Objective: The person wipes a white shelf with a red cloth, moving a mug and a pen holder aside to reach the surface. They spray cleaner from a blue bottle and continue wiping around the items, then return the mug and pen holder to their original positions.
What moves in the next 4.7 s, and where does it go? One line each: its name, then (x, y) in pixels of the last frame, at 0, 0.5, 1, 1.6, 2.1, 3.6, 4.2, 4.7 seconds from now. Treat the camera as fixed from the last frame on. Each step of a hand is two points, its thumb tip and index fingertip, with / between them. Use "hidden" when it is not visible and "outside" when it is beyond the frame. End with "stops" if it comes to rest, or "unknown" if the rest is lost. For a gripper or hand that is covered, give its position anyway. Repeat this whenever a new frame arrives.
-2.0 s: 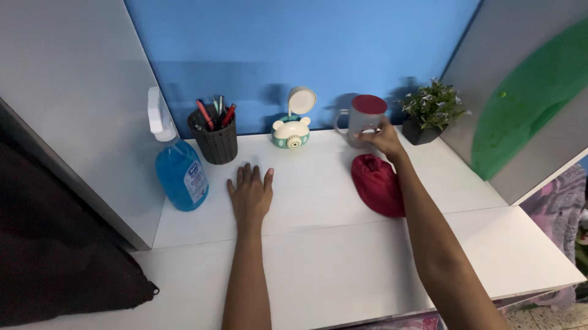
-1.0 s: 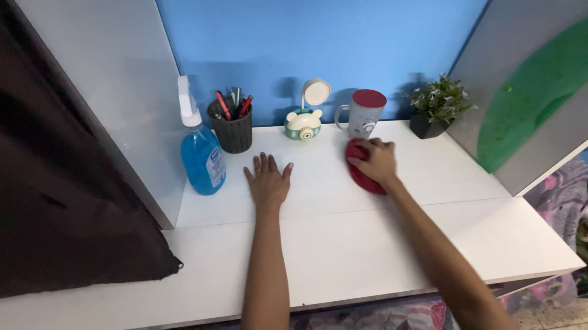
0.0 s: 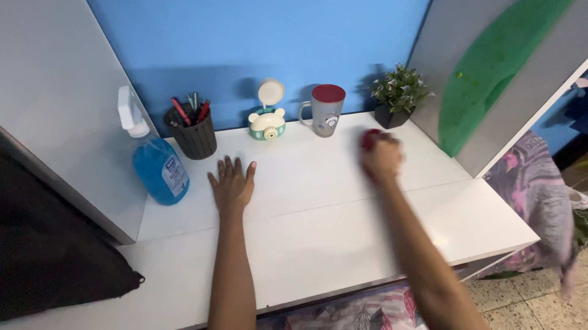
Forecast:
red cloth: (373, 154) (286, 169) (410, 159) (288, 168) (406, 162) (233, 233) (419, 199) (280, 226)
left hand: (253, 165)/(236, 159) (251, 163)/(240, 159) (254, 162)/(239, 158) (252, 163)/(242, 159) (253, 163)/(239, 160) (269, 151)/(249, 156) (266, 163)/(242, 162) (265, 172)/(240, 160)
right hand: (367, 150)/(374, 138) (283, 171)/(284, 154) (398, 153)/(413, 142) (285, 171)/(286, 154) (395, 153)/(408, 142) (224, 227)/(240, 211) (413, 197)/(422, 180) (278, 242)/(277, 214)

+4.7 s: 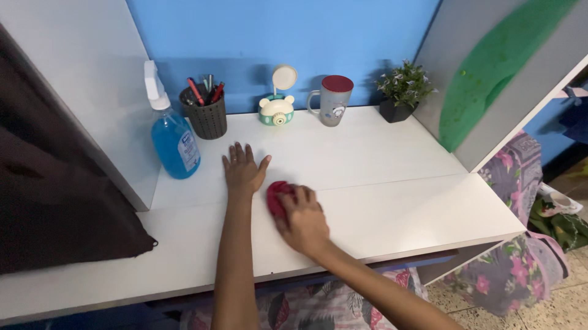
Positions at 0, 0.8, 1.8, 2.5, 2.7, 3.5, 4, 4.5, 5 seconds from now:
red cloth: (284, 205) (336, 215) (336, 209) (312, 196) (310, 201) (266, 219) (269, 210) (293, 177) (186, 227)
left hand: (269, 157)/(246, 144) (269, 160)/(245, 148) (270, 163)/(246, 150) (269, 160)/(246, 148) (269, 158)/(245, 147) (263, 151)/(247, 151) (266, 152)/(249, 151) (266, 143)/(250, 150) (309, 142)/(278, 135)
right hand: (281, 220)/(282, 194) (331, 226)/(318, 198) (330, 221)/(317, 193) (307, 210)/(294, 183) (305, 215)/(292, 187) (262, 235)/(248, 204) (266, 223)/(251, 195) (286, 184)/(284, 162) (181, 243)/(169, 218)

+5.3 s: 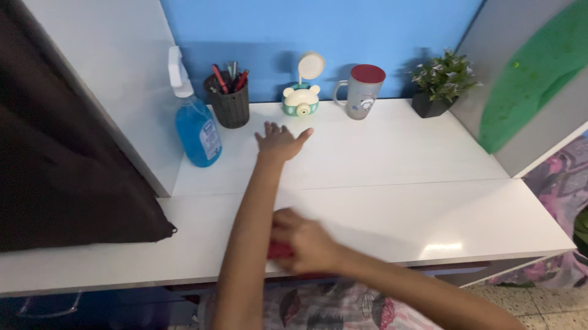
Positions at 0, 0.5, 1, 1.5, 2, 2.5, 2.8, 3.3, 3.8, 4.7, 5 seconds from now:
red cloth: (281, 248) (398, 142) (317, 143) (442, 143) (294, 146) (439, 142) (373, 132) (338, 141) (443, 149) (382, 142) (422, 136)
left hand: (311, 132)/(282, 126) (283, 150)/(264, 134) (282, 147)/(268, 134) (285, 152)/(264, 134) (277, 141)/(262, 131) (282, 145)/(264, 132) (282, 143)/(261, 131) (272, 140)/(257, 125) (286, 145)/(267, 132) (278, 143)/(268, 133) (283, 145)/(266, 133)
right hand: (281, 261)/(264, 235) (390, 138)/(407, 125) (313, 145)/(316, 125) (432, 140)/(449, 127) (282, 143)/(291, 127) (429, 137)/(448, 121) (366, 130)/(379, 120) (336, 142)/(338, 127) (430, 147)/(447, 129) (375, 142)/(384, 122) (409, 132)/(425, 119)

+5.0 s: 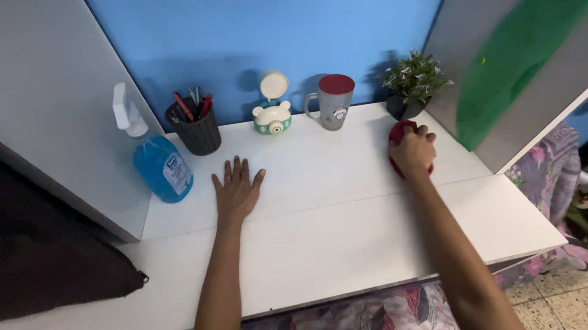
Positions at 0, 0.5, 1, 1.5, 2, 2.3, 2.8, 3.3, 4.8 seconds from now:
red cloth: (405, 147) (270, 172) (422, 155) (289, 171) (427, 148) (399, 145) (274, 172) (414, 150) (292, 166)
left hand: (262, 172)/(244, 160) (257, 166)/(237, 148) (264, 170)/(242, 156) (261, 170)/(243, 158) (264, 172)/(246, 160) (263, 170)/(243, 159) (257, 168)/(240, 156) (267, 171)/(247, 159) (260, 166)/(242, 155)
right hand: (391, 144)/(406, 129) (259, 173)/(262, 153) (410, 150)/(426, 131) (279, 175)/(287, 152) (411, 146)/(425, 127) (385, 145)/(405, 131) (268, 176)/(271, 152) (402, 148)/(417, 130) (283, 170)/(289, 149)

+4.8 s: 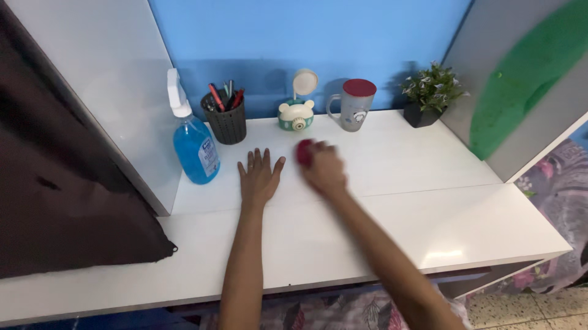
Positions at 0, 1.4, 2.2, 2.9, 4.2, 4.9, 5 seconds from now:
red cloth: (311, 163) (294, 175) (311, 212) (307, 161) (318, 162) (302, 152) (308, 153)
right hand: (304, 166)/(310, 147) (286, 178)/(286, 158) (315, 231)/(303, 209) (300, 168)/(294, 151) (311, 169)/(305, 148) (293, 155)/(294, 136) (301, 155)/(304, 135)

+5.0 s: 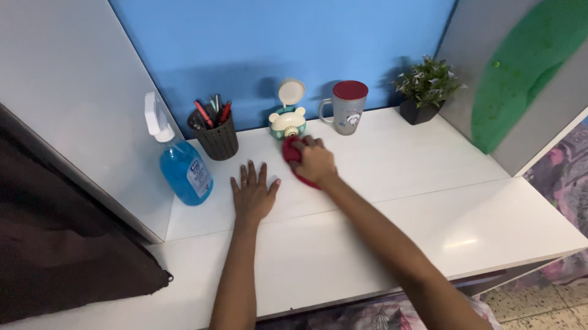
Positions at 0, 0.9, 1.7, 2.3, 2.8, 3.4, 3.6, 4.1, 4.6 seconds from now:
red cloth: (300, 161) (304, 176) (383, 153) (330, 197) (295, 171) (392, 155) (389, 150) (377, 127) (371, 124)
grey mug with red lid: (348, 107) (348, 107) (348, 107) (348, 107) (348, 107) (348, 107) (348, 107) (347, 104) (351, 85)
left hand: (277, 181)/(262, 164) (272, 177)/(258, 165) (279, 176)/(261, 163) (268, 172)/(253, 160) (271, 171)/(251, 157) (276, 170)/(265, 155) (315, 139)/(307, 120) (327, 93)/(325, 105) (324, 71)/(329, 93)
right hand: (293, 165)/(294, 143) (292, 180)/(299, 159) (373, 153)/(383, 136) (324, 205)/(319, 181) (288, 179)/(292, 157) (379, 154)/(389, 136) (379, 150)/(387, 132) (366, 125)/(373, 111) (358, 116)/(362, 103)

